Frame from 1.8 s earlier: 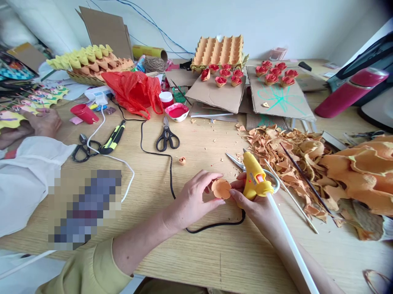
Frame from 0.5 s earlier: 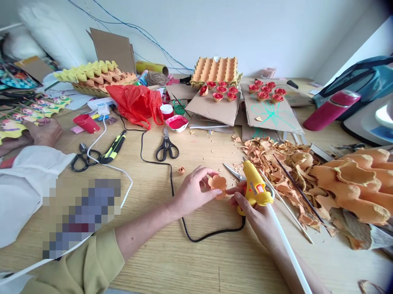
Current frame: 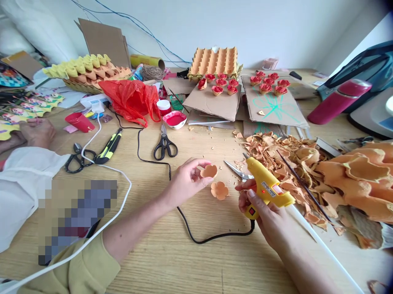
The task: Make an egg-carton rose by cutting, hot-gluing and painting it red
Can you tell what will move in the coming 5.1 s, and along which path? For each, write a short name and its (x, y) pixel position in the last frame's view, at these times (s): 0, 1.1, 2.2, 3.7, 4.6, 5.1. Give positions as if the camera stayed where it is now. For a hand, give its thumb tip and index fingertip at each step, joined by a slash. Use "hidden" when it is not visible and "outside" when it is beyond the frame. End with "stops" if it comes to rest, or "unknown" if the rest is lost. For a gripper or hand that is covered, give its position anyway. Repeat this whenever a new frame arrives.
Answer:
yellow hot glue gun: (265, 185) (262, 188) (261, 190) (254, 190) (260, 188) (257, 190)
orange egg-carton petal cup: (209, 171) (222, 193) (201, 176) (230, 200) (225, 194) (230, 202)
orange egg-carton petal cup: (220, 190) hidden hidden (225, 201) stops
left hand: (213, 178)/(211, 165) (226, 203)/(226, 187) (201, 184)/(205, 171) (232, 214)/(236, 193) (234, 211)/(233, 190) (233, 219)/(235, 194)
right hand: (249, 189)/(241, 188) (246, 194)/(239, 192) (245, 196)/(237, 194) (234, 194)/(238, 194) stops

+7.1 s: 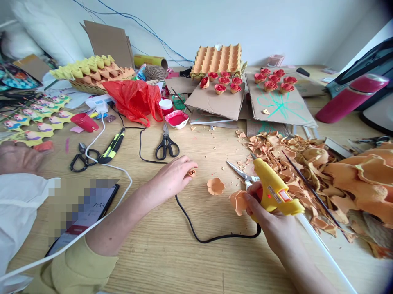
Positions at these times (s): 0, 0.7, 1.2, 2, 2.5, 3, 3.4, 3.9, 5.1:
yellow hot glue gun: (274, 189) (267, 189) (273, 192) (256, 210) (254, 210) (253, 211) stops
orange egg-carton petal cup: (239, 202) (236, 202) (202, 153) (211, 167) stops
left hand: (190, 175)/(197, 173) (231, 213)/(243, 206) (202, 157)/(197, 157) (215, 168)/(209, 173) stops
right hand: (243, 193)/(251, 194) (240, 193)/(246, 196) (251, 193)/(248, 195) (236, 213)/(238, 220) (236, 212)/(236, 218) (235, 214)/(237, 221) (233, 213)/(240, 225) stops

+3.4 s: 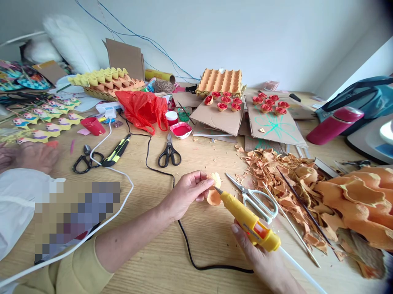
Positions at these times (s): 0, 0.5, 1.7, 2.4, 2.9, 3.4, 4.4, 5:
yellow hot glue gun: (248, 224) (248, 224) (248, 224) (249, 218) (264, 209) (257, 214) (255, 222) (256, 221)
left hand: (217, 180)/(211, 184) (218, 180)/(211, 186) (217, 178)/(211, 184) (215, 177)/(209, 181) (210, 174)/(209, 176) (213, 174)/(208, 175) (216, 180)/(213, 183) (215, 179)/(213, 182)
right hand: (231, 223)/(237, 236) (231, 222)/(238, 237) (230, 222)/(239, 239) (234, 219)/(235, 230) (249, 209)/(241, 217) (245, 215)/(240, 224) (238, 224)/(236, 230) (239, 222)/(237, 229)

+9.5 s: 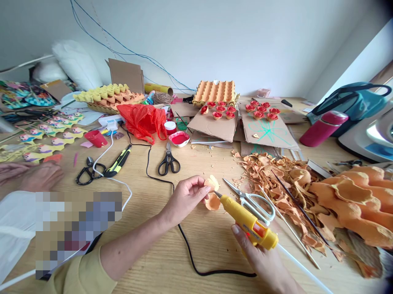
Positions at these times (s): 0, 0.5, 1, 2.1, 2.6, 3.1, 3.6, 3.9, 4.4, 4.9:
yellow hot glue gun: (247, 224) (247, 224) (247, 223) (250, 224) (252, 223) (253, 222) (254, 223) (250, 225) (261, 210) (270, 209)
orange egg-carton petal cup: (212, 184) (212, 185) (211, 185) (212, 186) (212, 185) (212, 185) (213, 184) (214, 186) (187, 156) (162, 146)
left hand: (214, 187)/(208, 193) (214, 188)/(209, 194) (213, 185)/(208, 192) (212, 185)/(210, 189) (212, 185)/(211, 188) (212, 186)/(212, 189) (213, 188)/(211, 194) (214, 190)/(213, 195) (187, 161)/(185, 164) (160, 150)/(159, 150)
right hand: (233, 226)/(234, 230) (232, 224)/(238, 238) (232, 224)/(236, 235) (234, 225)/(239, 235) (236, 223)/(240, 234) (236, 224)/(241, 233) (237, 223)/(241, 236) (233, 225)/(240, 238) (250, 209)/(244, 220) (255, 204)/(254, 201)

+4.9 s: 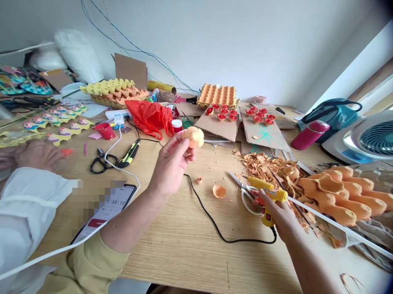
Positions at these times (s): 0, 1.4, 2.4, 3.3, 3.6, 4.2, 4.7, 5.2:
yellow hot glue gun: (268, 194) (265, 182) (251, 194) (248, 185) stops
orange egg-carton petal cup: (193, 137) (220, 162) (226, 174) (232, 186) (242, 182) (234, 188) (231, 190) (230, 190)
left hand: (193, 140)/(189, 140) (220, 165)/(218, 169) (228, 175)/(223, 181) (231, 195)/(231, 184) (221, 206)/(221, 183) (228, 202)/(228, 186) (237, 207)/(231, 187) (237, 206)/(231, 186)
right hand: (256, 191)/(254, 191) (261, 195)/(261, 195) (254, 200)/(260, 200) (242, 193)/(238, 194) (250, 192)/(247, 191) (243, 198)/(238, 196) (241, 201)/(236, 199) (240, 201)/(234, 198)

